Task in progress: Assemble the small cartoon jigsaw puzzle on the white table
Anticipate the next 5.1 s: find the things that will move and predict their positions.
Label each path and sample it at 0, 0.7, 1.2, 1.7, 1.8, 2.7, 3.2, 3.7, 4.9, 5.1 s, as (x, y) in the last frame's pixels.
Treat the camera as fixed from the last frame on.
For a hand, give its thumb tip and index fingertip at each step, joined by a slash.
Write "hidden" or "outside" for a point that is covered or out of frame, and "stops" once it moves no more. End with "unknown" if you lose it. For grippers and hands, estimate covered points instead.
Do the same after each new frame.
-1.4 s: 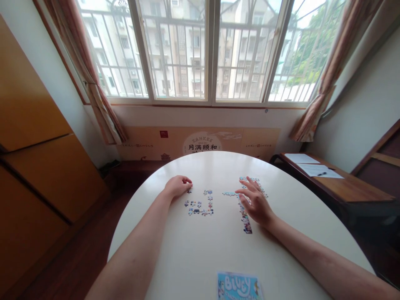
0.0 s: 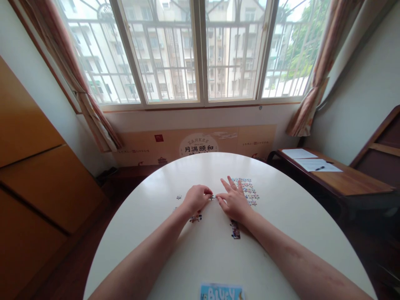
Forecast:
left hand: (210, 195)/(213, 195) (209, 196)/(212, 196) (210, 196)/(211, 196) (210, 195)/(212, 192) (207, 187)/(208, 185) (177, 185)/(181, 190) (174, 194)/(179, 193) (172, 193)/(178, 193) (169, 183)/(171, 193) (171, 182)/(172, 197)
right hand: (219, 199)/(216, 199) (218, 199)/(216, 200) (218, 198)/(216, 199) (233, 188)/(228, 189) (234, 187)/(229, 189) (235, 191)/(242, 202) (243, 195)/(247, 200) (242, 196)/(234, 197) (238, 198)/(230, 200) (238, 197)/(230, 200)

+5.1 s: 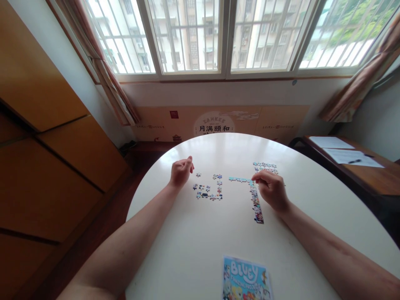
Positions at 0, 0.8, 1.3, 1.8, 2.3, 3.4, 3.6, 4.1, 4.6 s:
left hand: (191, 158)/(191, 173) (190, 163)/(185, 172) (189, 162)/(181, 170) (207, 174)/(201, 179) (200, 170)/(205, 171) (184, 168)/(189, 166) (184, 169)/(189, 167) (192, 185)/(198, 189) (196, 197)/(199, 195)
right hand: (262, 181)/(253, 183) (262, 181)/(252, 183) (258, 182)/(249, 186) (254, 180)/(246, 185) stops

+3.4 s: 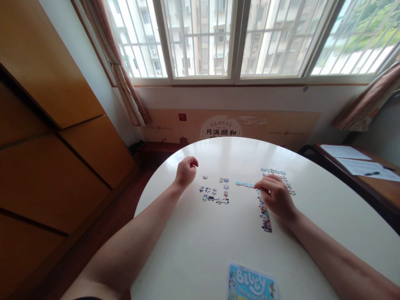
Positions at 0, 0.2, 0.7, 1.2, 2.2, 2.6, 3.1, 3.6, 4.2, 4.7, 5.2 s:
blue patterned puzzle piece: (205, 198) (205, 198) (205, 198) (206, 197) (228, 187) (232, 190) (247, 183) (240, 184) stops
left hand: (191, 169)/(196, 168) (192, 170)/(196, 168) (200, 186)/(205, 191) (203, 199)/(206, 197) (229, 189)/(227, 186) (235, 193)/(232, 188) (210, 168)/(213, 169) (204, 165)/(208, 164) (205, 166)/(209, 166) stops
right hand: (262, 185)/(255, 191) (262, 185)/(256, 191) (262, 185)/(255, 191) (261, 185)/(255, 191) (252, 189)/(241, 189) (238, 195)/(233, 196) (248, 183)/(245, 184) (240, 184)/(238, 186) (241, 186)/(237, 188) (244, 184)/(238, 185) (246, 185)/(238, 185)

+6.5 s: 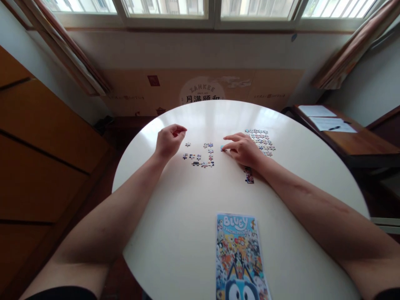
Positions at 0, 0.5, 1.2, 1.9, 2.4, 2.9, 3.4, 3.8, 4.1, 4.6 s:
pale multicolored puzzle piece: (211, 151) (211, 151) (211, 151) (211, 151) (211, 151) (211, 151) (213, 152) (220, 157) (220, 158) (223, 158)
left hand: (184, 132)/(187, 131) (182, 132)/(184, 131) (184, 134)/(185, 136) (182, 149)/(183, 152) (183, 153)/(182, 154) (195, 154)/(201, 154) (204, 166)/(210, 163) (204, 164)/(209, 162) (204, 164)/(209, 161) (203, 161)/(209, 160)
right hand: (230, 148)/(222, 151) (232, 145)/(222, 148) (234, 142)/(225, 146) (230, 145)/(221, 145) (229, 147)/(219, 145) (224, 153)/(210, 150) (220, 155)/(213, 155) (225, 153)/(223, 155) (221, 159)/(224, 157) (231, 152)/(226, 153)

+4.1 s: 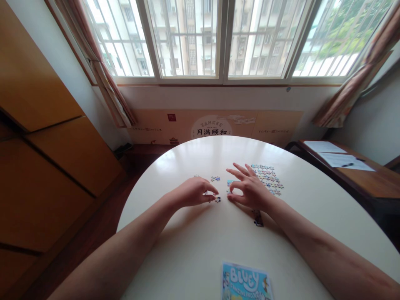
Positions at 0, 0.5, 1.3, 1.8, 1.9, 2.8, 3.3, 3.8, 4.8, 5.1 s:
left hand: (213, 199)/(219, 197) (212, 196)/(218, 196) (212, 195)/(217, 194) (209, 191)/(214, 189) (209, 190)/(214, 190) (207, 186)/(212, 187) stops
right hand: (230, 195)/(233, 194) (240, 189)/(236, 189) (238, 188)/(233, 188) (235, 197)/(233, 197) (238, 193)/(231, 195) (237, 195)/(238, 197) (236, 193)/(236, 195) (234, 189)/(234, 190) stops

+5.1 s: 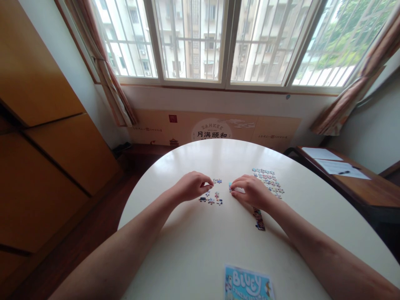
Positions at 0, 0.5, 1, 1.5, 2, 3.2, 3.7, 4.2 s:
blue and white puzzle piece: (216, 181) (216, 181) (216, 181) (216, 181) (216, 181) (216, 181) (216, 181) (222, 188)
left hand: (210, 186)/(213, 188) (210, 187)/(213, 189) (210, 187)/(213, 189) (209, 185)/(212, 187) (210, 183)/(211, 184) (207, 177)/(210, 177) (209, 184)/(214, 186) (215, 192)/(221, 193)
right hand: (233, 193)/(230, 191) (232, 192)/(230, 193) (232, 192)/(230, 193) (243, 186)/(233, 189) (243, 189)/(234, 189) (240, 184)/(230, 175) (241, 183)/(230, 174) (239, 184)/(229, 183)

